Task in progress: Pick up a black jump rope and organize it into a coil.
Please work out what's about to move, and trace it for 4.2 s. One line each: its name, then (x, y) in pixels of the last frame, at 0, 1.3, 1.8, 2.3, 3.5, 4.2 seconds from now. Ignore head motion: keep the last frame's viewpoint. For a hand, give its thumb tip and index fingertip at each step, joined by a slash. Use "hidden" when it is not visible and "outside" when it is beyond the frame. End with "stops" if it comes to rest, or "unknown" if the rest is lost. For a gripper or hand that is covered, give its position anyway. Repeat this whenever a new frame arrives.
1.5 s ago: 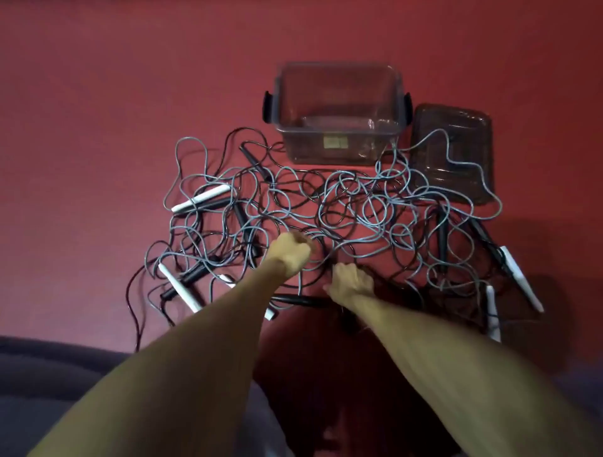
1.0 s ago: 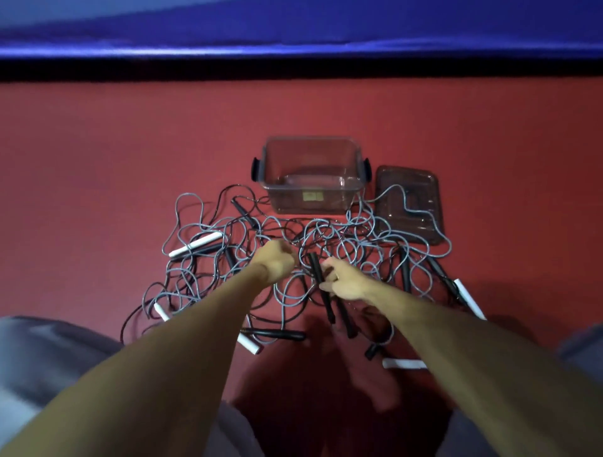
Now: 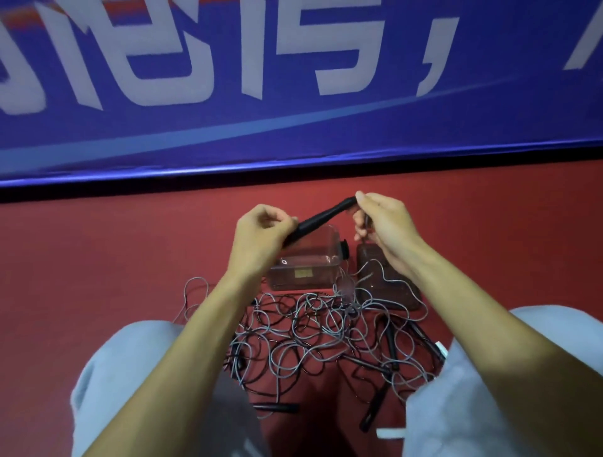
gray jump rope with black handles: (318, 221) (331, 237) (308, 228) (247, 227) (277, 233) (298, 232)
left hand: (295, 219)/(292, 222) (351, 257)/(365, 247) (331, 216)/(336, 221) (236, 188)/(247, 187) (290, 232)/(293, 228) (313, 213)/(324, 217)
right hand: (355, 196)/(350, 214) (375, 180)/(374, 182) (370, 197)/(363, 200) (305, 260)/(306, 291) (350, 205)/(342, 211) (372, 207)/(360, 198)

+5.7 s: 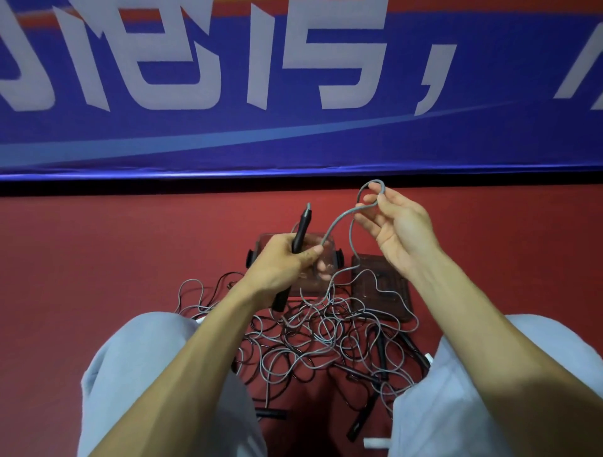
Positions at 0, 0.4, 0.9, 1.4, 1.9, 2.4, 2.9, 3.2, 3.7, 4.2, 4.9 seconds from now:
gray jump rope with black handles: (301, 245) (277, 238) (261, 228) (305, 246) (292, 239) (268, 235) (266, 229) (303, 246) (293, 234) (268, 235) (313, 253)
left hand: (319, 248)/(326, 249) (293, 207)/(299, 206) (274, 197)/(276, 186) (322, 251)/(330, 251) (321, 224)/(322, 224) (273, 193)/(282, 195) (280, 217)/(284, 203) (309, 259)/(319, 248) (311, 226)/(315, 225) (278, 194)/(286, 193) (319, 271)/(328, 267)
right hand: (376, 195)/(366, 185) (344, 251)/(321, 232) (322, 245)/(316, 243) (368, 196)/(363, 189) (360, 206)/(350, 206) (303, 266)/(296, 249) (332, 219)/(324, 208) (372, 191)/(366, 176) (380, 195)/(378, 189) (308, 275)/(297, 261) (382, 182)/(383, 186)

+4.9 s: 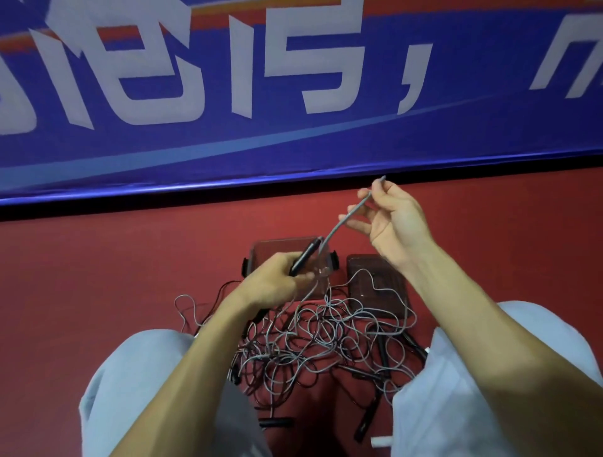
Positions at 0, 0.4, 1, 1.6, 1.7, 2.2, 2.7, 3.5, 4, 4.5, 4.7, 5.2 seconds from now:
gray jump rope with black handles: (305, 258) (292, 246) (263, 245) (290, 250) (299, 254) (308, 258) (277, 251) (298, 254) (297, 254) (273, 249) (261, 245) (295, 261)
left hand: (313, 275)/(322, 271) (310, 248)/(315, 252) (269, 204)/(277, 202) (301, 257)/(312, 250) (310, 265)/(322, 260) (324, 265)/(329, 269) (289, 216)/(297, 215) (311, 263)/(323, 255) (315, 246)/(322, 246) (268, 206)/(272, 208) (240, 210)/(242, 209) (299, 237)/(305, 245)
right hand: (368, 184)/(368, 188) (382, 177)/(374, 186) (315, 281)/(297, 270) (339, 205)/(338, 203) (351, 194)/(350, 192) (380, 176)/(380, 182) (338, 260)/(313, 245) (343, 209)/(339, 202) (362, 190)/(357, 193) (318, 257)/(298, 265) (313, 241)/(302, 257) (326, 230)/(326, 229)

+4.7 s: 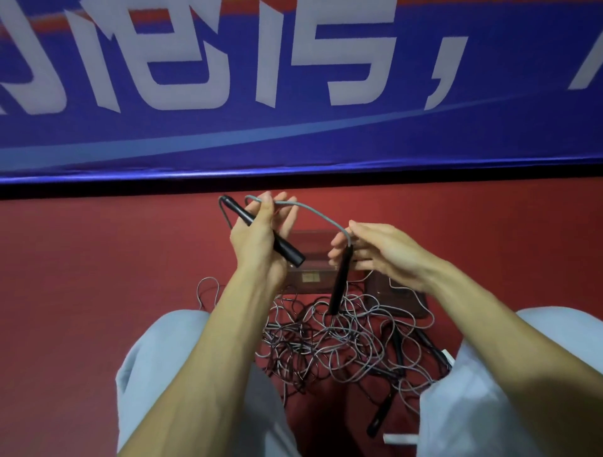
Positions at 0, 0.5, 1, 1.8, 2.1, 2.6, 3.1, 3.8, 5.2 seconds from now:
gray jump rope with black handles: (292, 234) (325, 252) (336, 248) (343, 250) (361, 237) (346, 213) (285, 196) (325, 233) (343, 246)
left hand: (273, 196)/(276, 196) (331, 228)/(336, 236) (341, 249)/(332, 257) (354, 264)/(336, 273) (368, 265)/(351, 261) (352, 226)/(343, 244) (291, 189)/(296, 209) (331, 224)/(311, 245) (325, 235)/(317, 263)
right hand: (345, 232)/(334, 248) (360, 222)/(359, 221) (366, 209)/(376, 222) (354, 213)/(380, 248) (382, 197)/(393, 213) (397, 177)/(379, 220) (328, 265)/(332, 273) (366, 227)/(367, 232) (361, 235)/(353, 234)

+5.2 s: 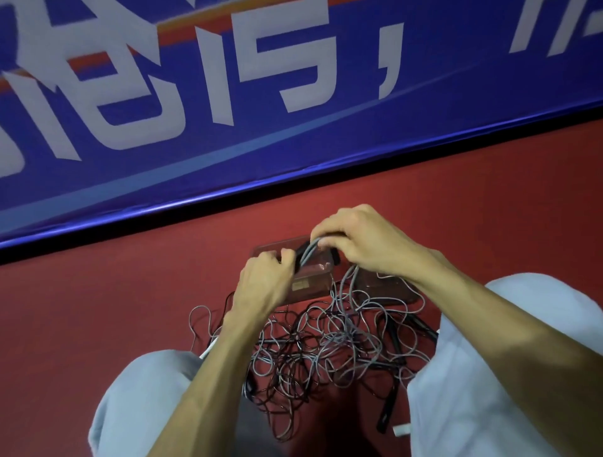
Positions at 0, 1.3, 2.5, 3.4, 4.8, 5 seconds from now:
gray jump rope with black handles: (303, 254) (335, 255) (319, 272) (304, 237) (328, 262) (294, 227)
left hand: (285, 247)/(283, 275) (325, 270)/(328, 253) (309, 293)/(313, 275) (290, 257)/(297, 229) (310, 288)/(319, 282) (281, 244)/(293, 218)
right hand: (316, 241)/(309, 241) (331, 219)/(333, 232) (324, 254)/(320, 248) (319, 244)/(312, 256) (322, 243)/(329, 246) (316, 228)/(314, 247)

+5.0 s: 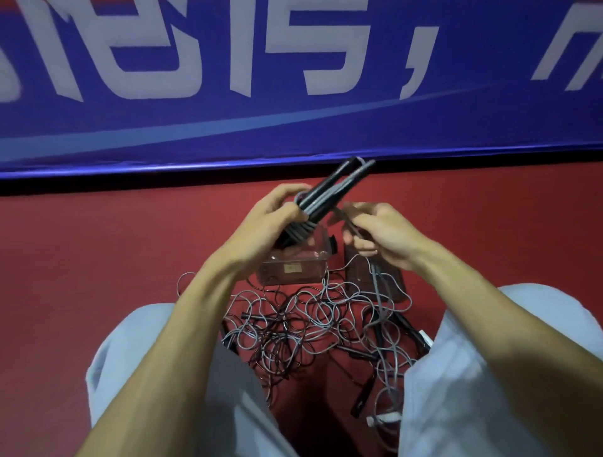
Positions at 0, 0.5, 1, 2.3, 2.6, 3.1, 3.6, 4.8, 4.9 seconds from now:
gray jump rope with black handles: (318, 203) (309, 218) (342, 265) (322, 237) (332, 258) (345, 228) (310, 213) (344, 240) (341, 227)
left hand: (307, 217)/(320, 193) (307, 235)/(298, 225) (330, 283)/(327, 274) (314, 253)/(308, 237) (320, 279)/(320, 262) (340, 245)/(342, 244) (315, 216)/(315, 208) (345, 249)/(343, 251) (338, 234)/(342, 243)
right hand: (339, 208)/(333, 227) (352, 258)/(347, 261) (338, 239)/(341, 230) (356, 256)/(350, 264) (350, 242)/(332, 244) (359, 200)/(358, 211) (344, 254)/(334, 245) (354, 219)/(356, 220) (354, 210)/(354, 214)

